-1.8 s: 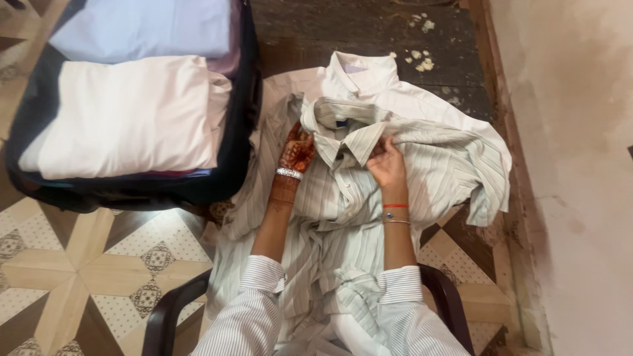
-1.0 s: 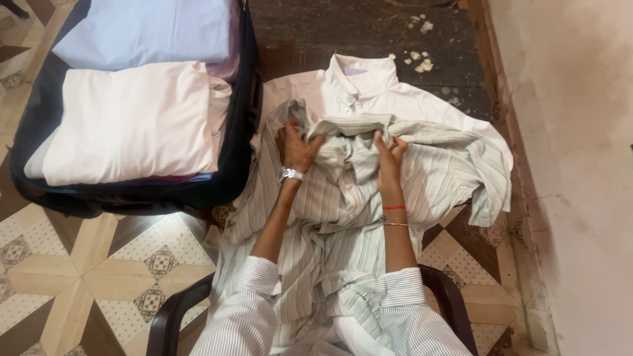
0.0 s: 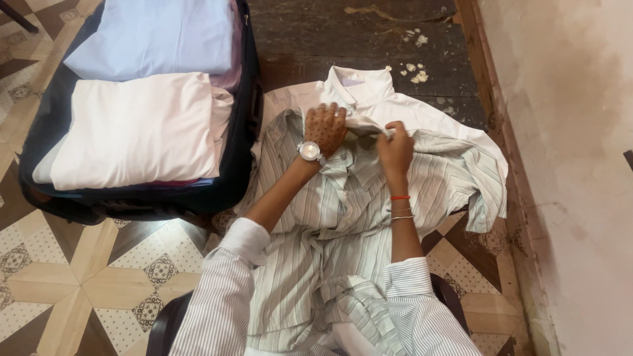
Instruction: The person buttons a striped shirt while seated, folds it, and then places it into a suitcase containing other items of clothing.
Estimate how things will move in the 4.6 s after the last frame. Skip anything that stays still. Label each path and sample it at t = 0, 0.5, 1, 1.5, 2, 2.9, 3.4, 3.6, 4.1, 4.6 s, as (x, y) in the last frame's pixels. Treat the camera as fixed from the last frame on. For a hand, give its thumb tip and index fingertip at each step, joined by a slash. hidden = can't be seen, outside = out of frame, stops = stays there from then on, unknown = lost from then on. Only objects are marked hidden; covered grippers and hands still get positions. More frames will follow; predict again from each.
pale green striped shirt: (344, 210) (341, 180) (341, 197) (341, 217) (344, 216) (345, 214) (341, 209) (340, 214) (324, 218) (317, 215)
left hand: (344, 125)/(338, 110) (308, 58)/(311, 57) (333, 221)/(332, 218) (376, 316)/(381, 293) (395, 344)/(397, 326) (434, 352)/(420, 345) outside/(410, 335) (400, 350)/(410, 336) outside/(355, 351) (348, 317)/(340, 320)
right hand: (382, 132)/(385, 128) (384, 53)/(389, 41) (494, 179)/(502, 183) (475, 217)/(474, 219) (574, 180)/(568, 176) (547, 205)/(540, 199) (551, 190)/(541, 184) (566, 173)/(557, 159) (422, 62)/(421, 62) (390, 115)/(395, 115)

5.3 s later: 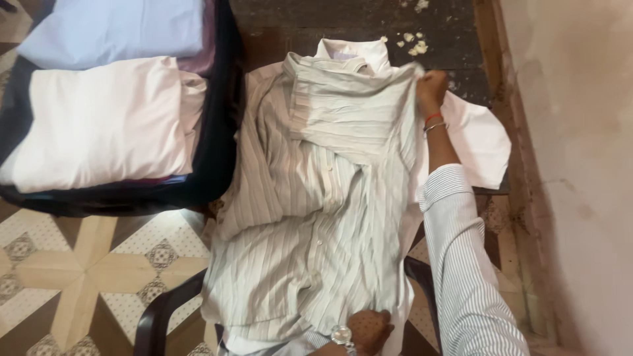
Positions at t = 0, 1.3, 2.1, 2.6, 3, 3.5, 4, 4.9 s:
pale green striped shirt: (316, 193) (314, 209) (317, 207) (295, 216) (304, 207) (305, 213) (332, 201) (338, 196)
left hand: (396, 334)/(384, 323) (258, 281)/(223, 268) (226, 276)/(225, 277) (227, 271)/(210, 262) (240, 224)/(215, 204) (238, 288)/(219, 290) (277, 315)/(271, 290) (319, 328)/(315, 306)
right hand: (417, 75)/(423, 78) (263, 194)/(271, 168) (257, 179)/(273, 176) (320, 98)/(314, 74) (306, 75)/(295, 34) (376, 45)/(371, 11) (380, 101)/(395, 87) (305, 82)/(306, 70)

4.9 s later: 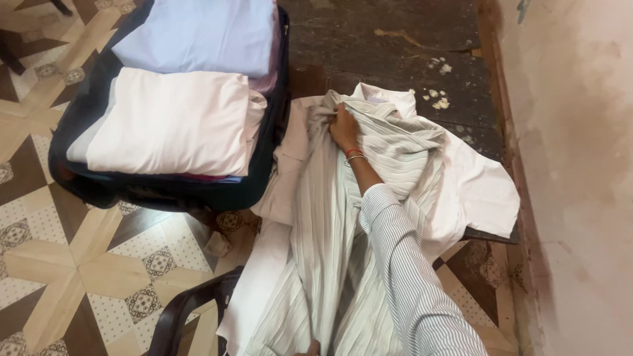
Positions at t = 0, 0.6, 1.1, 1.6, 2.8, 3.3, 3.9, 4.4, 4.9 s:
pale green striped shirt: (351, 218) (361, 219) (355, 221) (355, 223) (368, 192) (373, 182) (373, 178) (373, 178) (369, 184)
left hand: (320, 347)/(317, 325) (301, 306)/(278, 292) (296, 301)/(281, 285) (291, 346)/(279, 331) (322, 209)/(318, 183) (340, 234)/(335, 206) (337, 236)/(333, 207) (337, 236)/(333, 207) (336, 239)/(333, 212)
right hand: (333, 117)/(336, 107) (385, 294)/(416, 282) (393, 323)/(400, 319) (364, 348)/(385, 335) (443, 241)/(429, 213) (377, 231)/(408, 209) (376, 230)/(410, 209) (377, 229)/(396, 208) (417, 138)/(450, 127)

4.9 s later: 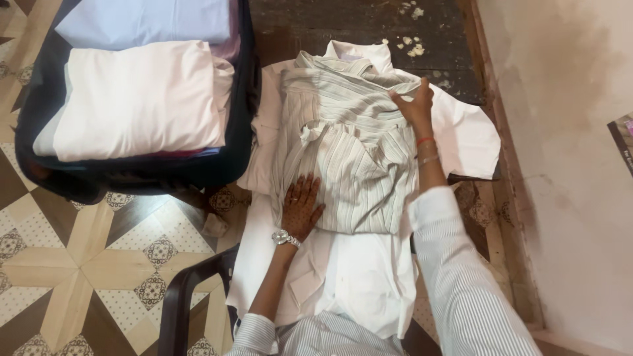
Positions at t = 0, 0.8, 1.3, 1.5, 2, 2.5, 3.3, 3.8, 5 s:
pale green striped shirt: (348, 146) (341, 142) (341, 139) (344, 141) (344, 161) (340, 141) (362, 137) (189, 88) (131, 97)
white short-sleeved shirt: (334, 247) (334, 247) (334, 247) (334, 247) (334, 247) (334, 247) (334, 247) (334, 247) (335, 201)
left hand: (322, 206)/(316, 180) (320, 222)/(314, 192) (305, 218)/(307, 201) (294, 222)/(300, 207) (290, 222)/(290, 213) (301, 98)/(285, 100) (280, 96)/(269, 91) (53, 64)/(30, 71) (197, 85)/(182, 64)
right hand: (392, 93)/(424, 75) (371, 114)/(389, 83) (349, 235)/(353, 201) (368, 230)/(366, 207) (426, 228)/(417, 217) (392, 105)/(398, 106) (452, 118)/(450, 122) outside (349, 141)/(373, 120)

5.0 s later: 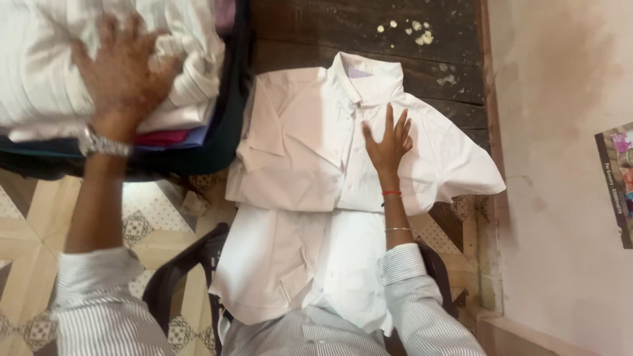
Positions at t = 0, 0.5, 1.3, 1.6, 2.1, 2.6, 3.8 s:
pale green striped shirt: (104, 54) (102, 60) (108, 86) stops
white short-sleeved shirt: (336, 188) (341, 148) (335, 126) (339, 134) (337, 129) stops
left hand: (188, 58)/(167, 26) (185, 65)/(159, 27) (229, 145)/(199, 133) (327, 206)/(325, 198) (322, 192)/(321, 185) (325, 180)/(321, 190) (336, 202)/(335, 203)
right hand: (359, 127)/(387, 104) (337, 60)/(367, 36) (340, 192)/(344, 192) (334, 201)/(345, 195) (337, 197)/(348, 197) (337, 207)/(344, 203) (346, 205)/(347, 201)

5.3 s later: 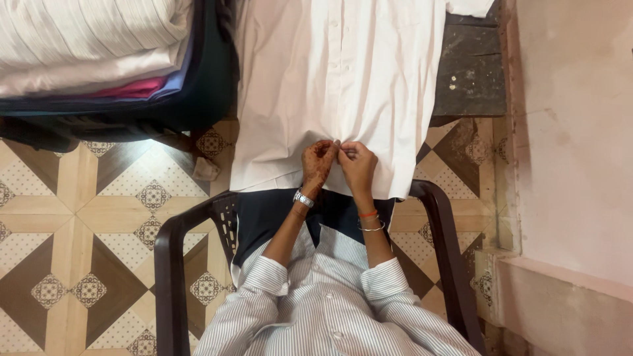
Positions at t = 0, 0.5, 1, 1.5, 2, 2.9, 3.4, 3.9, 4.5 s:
white short-sleeved shirt: (338, 61) (345, 66) (338, 56) (368, 36) (414, 41) (378, 48) stops
teal suitcase: (114, 59) (114, 59) (114, 59) (114, 59) (114, 59) outside outside outside (67, 8)
left hand: (337, 143)/(338, 147) (337, 147)/(339, 148) (320, 135)/(315, 136) (243, 149)/(236, 142) outside (43, 123)/(58, 118) outside (35, 93)/outside (137, 69)/(77, 0)
right hand: (338, 146)/(341, 147) (348, 152)/(345, 150) (339, 62)/(376, 45) (390, 43)/(405, 27) (453, 62)/(473, 41) (325, 106)/(313, 91) (122, 5)/outside (38, 4)/outside (104, 20)/outside

